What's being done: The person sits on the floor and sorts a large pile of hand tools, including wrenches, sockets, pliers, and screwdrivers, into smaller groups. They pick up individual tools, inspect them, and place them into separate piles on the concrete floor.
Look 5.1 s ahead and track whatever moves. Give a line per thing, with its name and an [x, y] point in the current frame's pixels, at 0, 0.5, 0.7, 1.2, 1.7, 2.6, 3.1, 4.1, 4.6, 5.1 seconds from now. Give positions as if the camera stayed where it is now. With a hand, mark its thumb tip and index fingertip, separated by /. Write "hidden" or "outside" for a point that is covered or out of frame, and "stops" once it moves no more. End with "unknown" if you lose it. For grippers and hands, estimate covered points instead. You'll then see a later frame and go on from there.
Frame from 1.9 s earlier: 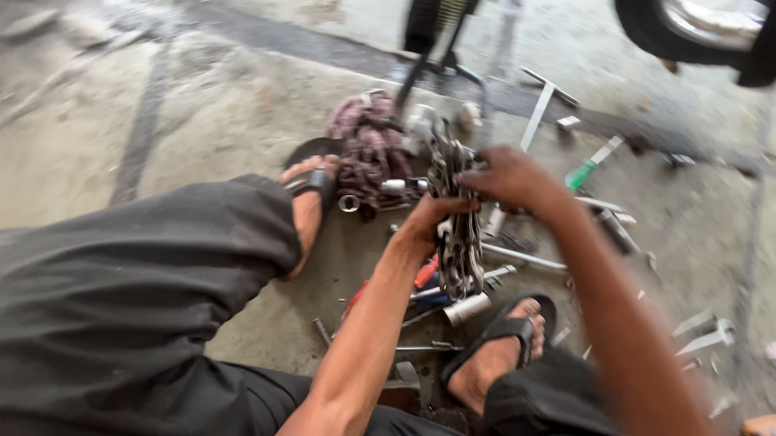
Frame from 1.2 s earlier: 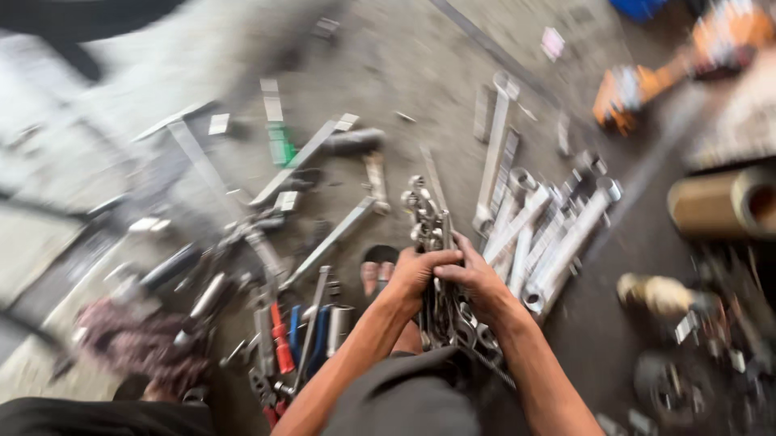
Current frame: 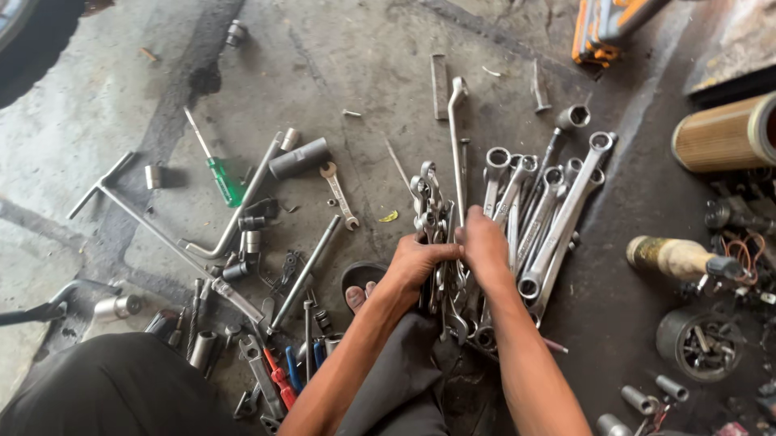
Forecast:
bunch of steel wrenches: [436, 248] [495, 306] [505, 309] [517, 368] [479, 387] hidden hidden hidden hidden hidden
pink cloth rag: [148, 374] [148, 374] [148, 374] [148, 374] [148, 374] [148, 374] [148, 374] [89, 423] outside outside
long offset ring wrench: [457, 157] [383, 163] stops
left hand: [458, 250]/[456, 240] [517, 304]/[518, 291] [529, 312]/[530, 303] [538, 385]/[524, 371] [506, 330]/[493, 324] [266, 275]/[249, 269] [196, 315]/[168, 303] outside [78, 423]/[46, 434] [143, 387]/[140, 382]
right hand: [465, 218]/[472, 219] [493, 331]/[514, 267] [488, 317]/[503, 277] [512, 374]/[512, 362] [455, 406]/[471, 395] [259, 281]/[259, 253] [146, 181]/[148, 174] [195, 275]/[198, 258] [147, 383]/[142, 377] [193, 251]/[180, 226]

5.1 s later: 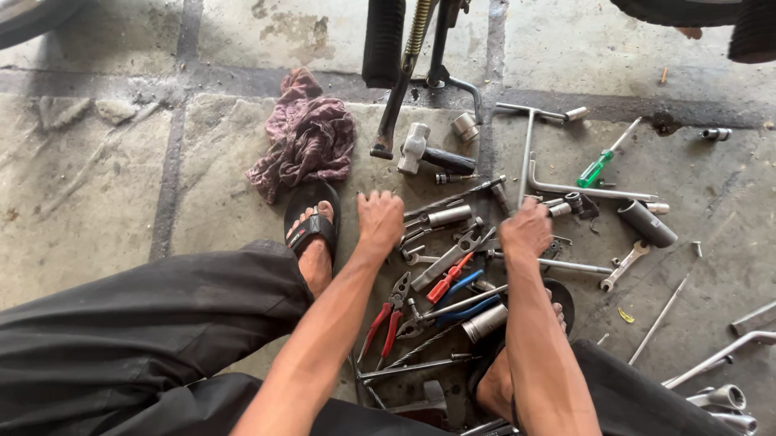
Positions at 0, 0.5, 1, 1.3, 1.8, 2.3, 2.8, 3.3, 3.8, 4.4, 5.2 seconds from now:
red-handled screwdriver: [450, 276] [450, 276] [450, 276] [450, 276] [450, 276] [450, 276] [447, 276] [456, 206] [465, 197] [465, 197] [442, 145]
small dark T-handle wrench: [410, 367] [410, 367] [410, 367] [410, 367] [410, 367] [410, 367] [410, 367] [410, 367] [418, 361] [444, 178] [424, 204]
red-handled pliers: [388, 317] [388, 317] [388, 317] [388, 317] [388, 317] [388, 317] [387, 318] [372, 289] [343, 237] stops
blue-handled pliers: [461, 299] [461, 299] [461, 299] [461, 299] [461, 299] [461, 299] [459, 298] [462, 233] [428, 249] stops
small open-ended wrench: hidden hidden hidden hidden [404, 206] [434, 221] [422, 193] [421, 178] [410, 160] [413, 115] [421, 185]
steel adjustable wrench: [446, 260] [446, 260] [446, 260] [446, 260] [446, 260] [446, 260] [446, 260] [457, 195] hidden hidden [450, 217]
left hand: [395, 211]/[396, 207] [392, 215]/[392, 215] [403, 225]/[403, 225] [399, 221]/[398, 213] [403, 209]/[402, 203] [438, 181]/[455, 202] [441, 201]/[430, 215] [442, 186]/[432, 193] [439, 171]/[425, 165] [434, 131]/[430, 128] [437, 165]/[447, 178]
right hand: [517, 215]/[534, 200] [415, 241]/[418, 236] [413, 258]/[418, 245] [421, 245]/[427, 235] [433, 237]/[438, 236] [470, 180]/[466, 183] [407, 331]/[400, 299] [426, 254]/[419, 237] [399, 362]/[403, 353] [438, 202]/[440, 205] [446, 171]/[440, 166]

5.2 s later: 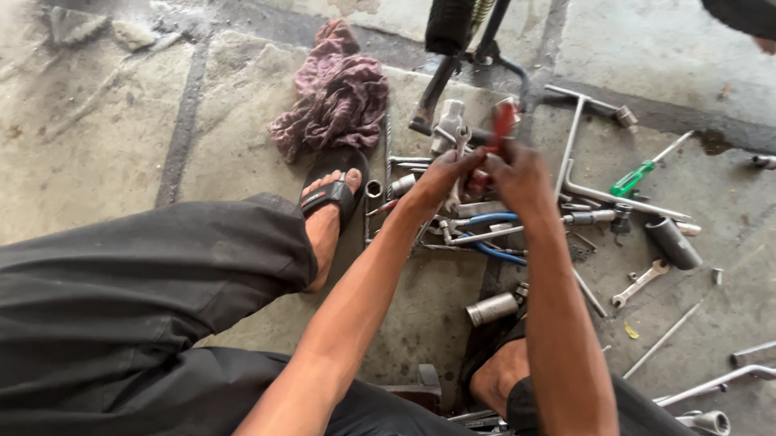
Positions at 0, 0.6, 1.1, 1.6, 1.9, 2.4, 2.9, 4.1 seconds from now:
red-handled screwdriver: [500, 131] [434, 141] [514, 146] [483, 153] [467, 175] [470, 159] [450, 145] [445, 147]
small dark T-handle wrench: [455, 193] [433, 210] [450, 188] [457, 211] [449, 193] [457, 180] [452, 184] [464, 184]
straight steel extension bar: [587, 291] [587, 291] [576, 268] [570, 254] [552, 251] [501, 238] [432, 220] [430, 228]
small open-ended wrench: [460, 170] hidden hidden hidden hidden hidden [464, 208] [464, 208]
left hand: [482, 151]/[488, 167] [457, 155]/[447, 170] [511, 170]/[517, 173] [503, 179]/[489, 190] [473, 200]/[472, 205] [464, 182]/[460, 178] [465, 171]/[450, 187] [458, 174]/[450, 189]
right hand: [490, 159]/[483, 153] [467, 231]/[470, 227] [557, 142]/[545, 128] [557, 243]/[573, 248] [552, 265]/[560, 250] [621, 201]/[625, 190] [538, 176]/[546, 165] [570, 175]/[573, 168]

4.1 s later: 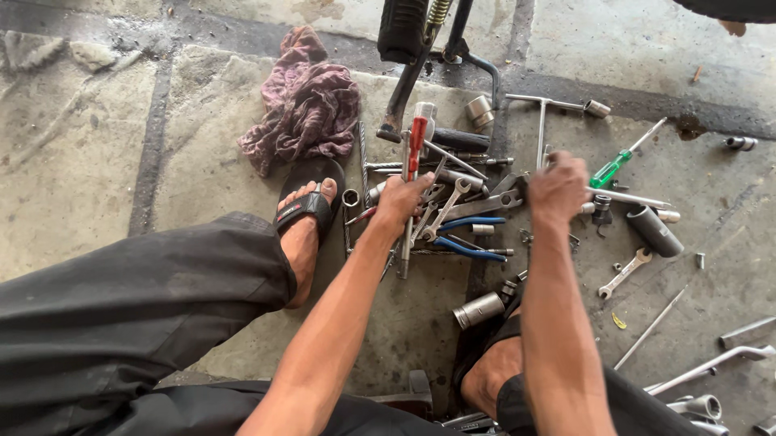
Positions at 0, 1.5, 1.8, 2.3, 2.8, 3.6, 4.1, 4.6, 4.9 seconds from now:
red-handled screwdriver: [415, 148] [453, 150] [455, 145] [480, 99] [453, 117] [435, 133] [429, 164] [461, 204] [453, 211]
green-handled screwdriver: [616, 163] [619, 163] [637, 156] [498, 185] [465, 182] [448, 194] [436, 217] [429, 264] [417, 264]
long T-handle socket wrench: [540, 145] [540, 145] [540, 145] [540, 145] [540, 145] [511, 137] [458, 152] [460, 190] [475, 177]
L-shaped steel wrench: [603, 194] [423, 192] [397, 195] [382, 204] [428, 122] [452, 144] [434, 185] [445, 201] [451, 190]
small dark T-handle wrench: [428, 188] [423, 184] [416, 183] [407, 171] [403, 177] [395, 191] [388, 205] [388, 199] [399, 192]
large dark deep socket: [655, 231] [655, 231] [655, 231] [656, 191] [658, 136] [685, 44] stops
straight steel extension bar: [407, 230] [428, 255] [421, 253] [432, 221] [418, 231] [439, 232] hidden hidden hidden
left hand: [433, 174]/[426, 188] [481, 193]/[477, 195] [479, 191]/[476, 193] [509, 172]/[510, 165] [472, 171]/[474, 171] [466, 182]/[461, 188] [452, 207]/[450, 207] [455, 260]/[459, 247] [441, 264]/[435, 256]
right hand: [547, 166]/[551, 159] [596, 172]/[632, 168] [617, 170]/[653, 163] [519, 161]/[521, 159] [660, 147]/[679, 119] [507, 208]/[516, 201] [440, 238]/[443, 234] [441, 159]/[435, 142] [431, 154]/[428, 143]

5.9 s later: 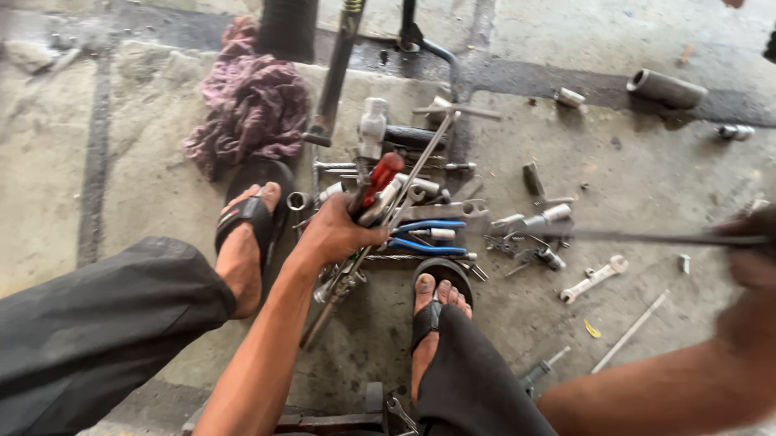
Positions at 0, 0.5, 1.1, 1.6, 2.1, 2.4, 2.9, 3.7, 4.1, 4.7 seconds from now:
red-handled screwdriver: [380, 180] [408, 188] [373, 184] [358, 177] [380, 175] [397, 185] [440, 192] [420, 179] [431, 199] [446, 214]
green-handled screwdriver: hidden hidden hidden hidden hidden hidden [421, 257] [420, 241] hidden hidden
long T-handle socket wrench: [404, 191] [421, 207] [395, 197] [389, 203] [422, 213] [425, 204] [468, 209] [637, 232] [672, 298] [664, 280]
L-shaped steel wrench: [378, 208] [375, 208] [371, 207] [367, 203] [393, 205] [403, 211] [437, 213] hidden hidden hidden
small dark T-handle wrench: [643, 239] [399, 229] [384, 235] [381, 222] [415, 218] [418, 226] [455, 233] [532, 270] [596, 301] [608, 308]
long twist drill bit: [412, 257] [412, 257] [412, 257] [412, 257] [484, 219] [532, 202] [506, 174] [620, 276] [719, 364] [703, 350]
left hand: [387, 239]/[378, 230] [408, 250]/[407, 232] [391, 235]/[383, 223] [385, 230]/[384, 207] [413, 238]/[411, 212] [426, 231]/[422, 223] [443, 238]/[443, 223] [438, 207]/[440, 201] [446, 219]/[444, 206] [462, 230]/[463, 218]
right hand: [702, 266]/[716, 240] [437, 226]/[433, 197] [425, 182]/[428, 173] [433, 199]/[453, 204] [484, 247]/[465, 257] [484, 248]/[470, 249] [444, 247]/[448, 217] [502, 265]/[516, 263] [576, 268]/[586, 274] [577, 264]/[580, 265]

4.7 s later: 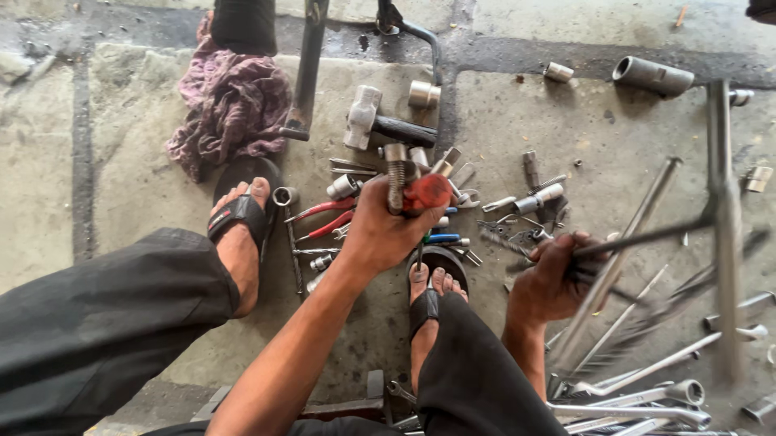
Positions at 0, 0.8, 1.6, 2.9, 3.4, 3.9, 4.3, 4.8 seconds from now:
red-handled screwdriver: [426, 194] [348, 155] [523, 158] outside hidden hidden hidden hidden
green-handled screwdriver: hidden [413, 202] hidden outside hidden hidden hidden hidden
long T-handle socket wrench: [643, 239] [408, 142] [547, 200] outside hidden hidden hidden hidden
small dark T-handle wrench: [594, 276] [422, 202] [533, 261] outside hidden hidden hidden hidden
blue-handled pliers: [439, 228] [439, 228] [439, 228] [439, 228] [439, 228] [439, 228] [439, 228] [458, 209]
long twist drill bit: [679, 297] [436, 187] hidden hidden hidden hidden hidden hidden
left hand: [443, 209]/[444, 197] [395, 172]/[410, 173] [552, 227]/[544, 204] outside [468, 204]/[463, 195] [381, 210]/[376, 203] [376, 218]/[375, 206] [369, 219]/[367, 192]
right hand: [561, 236]/[564, 236] [410, 238]/[427, 191] [501, 262]/[515, 249] outside [474, 247]/[491, 219] [521, 238]/[503, 212] [455, 194]/[464, 182] [454, 226]/[452, 196]

